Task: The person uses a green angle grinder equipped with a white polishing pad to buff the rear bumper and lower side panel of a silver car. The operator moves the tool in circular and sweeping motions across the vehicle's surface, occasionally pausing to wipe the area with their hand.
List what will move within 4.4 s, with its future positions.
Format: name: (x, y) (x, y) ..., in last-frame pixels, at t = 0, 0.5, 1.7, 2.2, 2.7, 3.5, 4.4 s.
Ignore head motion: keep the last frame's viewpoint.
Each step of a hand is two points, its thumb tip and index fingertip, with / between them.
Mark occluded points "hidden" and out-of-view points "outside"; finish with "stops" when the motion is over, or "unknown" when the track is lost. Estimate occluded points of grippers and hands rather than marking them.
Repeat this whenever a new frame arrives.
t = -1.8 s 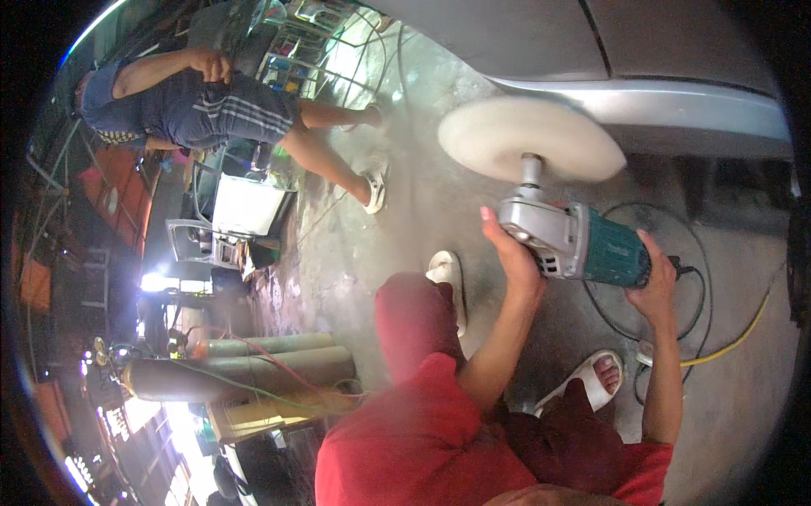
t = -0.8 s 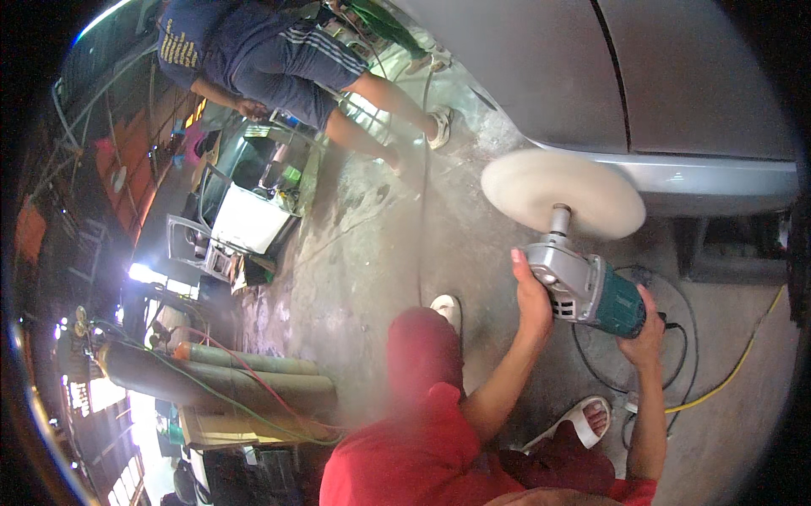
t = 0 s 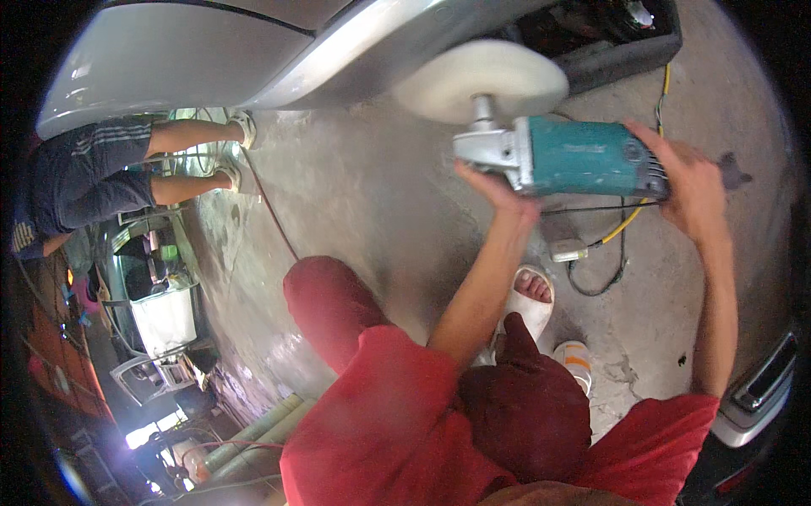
green angle grinder with white polishing pad: (532, 149) (544, 146) (488, 148) (403, 149) (399, 179) (416, 169) (404, 178)
left hand: (453, 157)/(497, 123) (470, 144)/(519, 108) (400, 163)/(443, 132) (336, 173)/(359, 138) (312, 193)/(345, 161) (339, 189)/(363, 162) (311, 192)/(355, 152)
right hand: (667, 184)/(633, 123) (698, 196)/(653, 127) (596, 151)/(554, 107) (505, 149)/(460, 114) (508, 200)/(485, 151) (521, 181)/(492, 138) (508, 209)/(501, 159)

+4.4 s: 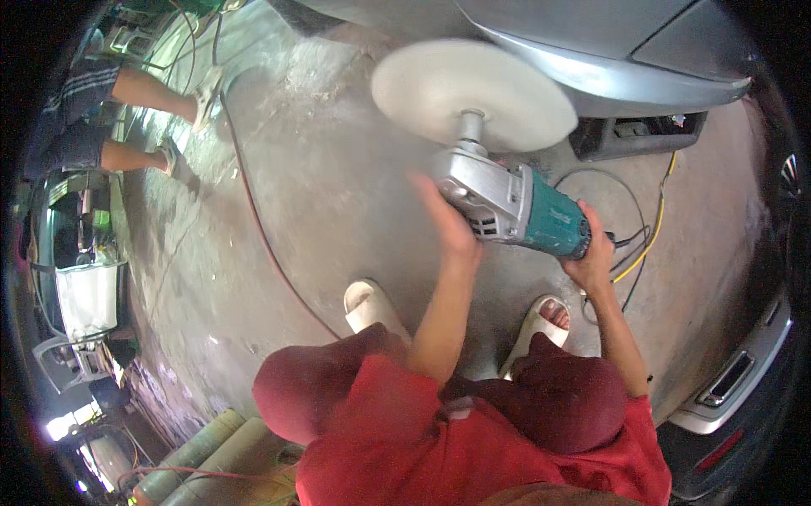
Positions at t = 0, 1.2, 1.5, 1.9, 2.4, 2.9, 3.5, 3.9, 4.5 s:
green angle grinder with white polishing pad: (501, 192) (515, 231) (603, 240) (560, 246) (651, 231) (533, 230) (573, 213) (570, 245) (671, 214)
left hand: (406, 175)/(459, 147) (450, 204)/(454, 173) (610, 244)/(590, 213) (526, 231)/(494, 184) (659, 227)/(627, 194) (430, 219)/(431, 167) (508, 213)/(518, 177) (507, 267)/(471, 208) (687, 218)/(652, 189)
right hand: (565, 244)/(584, 201) (584, 316)/(606, 245) (627, 356)/(653, 280) (629, 353)/(649, 261) (655, 375)/(686, 292) (616, 330)/(637, 244) (641, 256)/(648, 208) (626, 316)/(642, 249) (643, 344)/(667, 286)

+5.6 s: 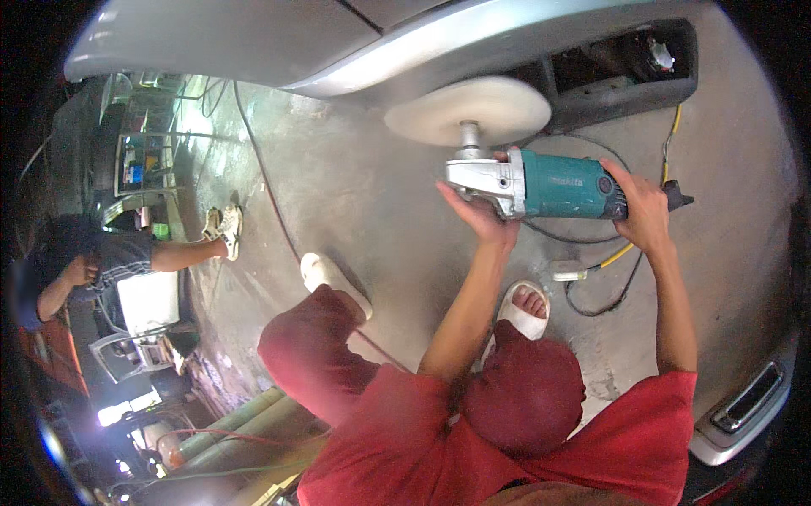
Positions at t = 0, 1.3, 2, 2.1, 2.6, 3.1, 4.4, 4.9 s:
green angle grinder with white polishing pad: (517, 175) (485, 192) (393, 198) (384, 195) (355, 210) (382, 246) (471, 189) (482, 173)
left hand: (431, 184)/(475, 150) (387, 198)/(436, 162) (314, 191)/(343, 168) (302, 191)/(335, 168) (275, 203)/(302, 175) (284, 254)/(307, 225) (383, 200)/(387, 168) (408, 181)/(448, 154)
right hand: (623, 209)/(603, 160) (577, 217)/(575, 170) (491, 273)/(481, 203) (483, 272)/(478, 203) (459, 287)/(468, 207) (518, 381)/(538, 252) (577, 340)/(610, 245) (591, 210)/(573, 158)

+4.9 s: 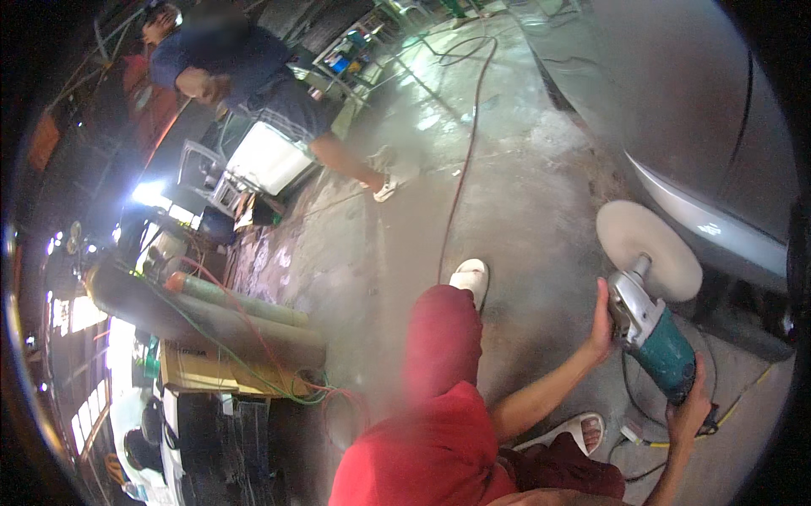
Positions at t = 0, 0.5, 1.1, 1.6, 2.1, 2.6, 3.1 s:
green angle grinder with white polishing pad: (648, 319) (652, 319) (647, 320) (585, 327) (575, 351) (628, 364) (631, 363)
left hand: (604, 282)/(638, 286) (617, 284)/(648, 291) (616, 285)/(649, 296) (541, 285)/(568, 281) (532, 285)/(547, 286) outside (557, 497)/(588, 445)
right hand: (680, 398)/(702, 354) (687, 379)/(701, 343) (683, 379)/(698, 342) (626, 392)/(644, 352) (582, 401)/(601, 358) (625, 391)/(647, 365) (628, 395)/(650, 364)

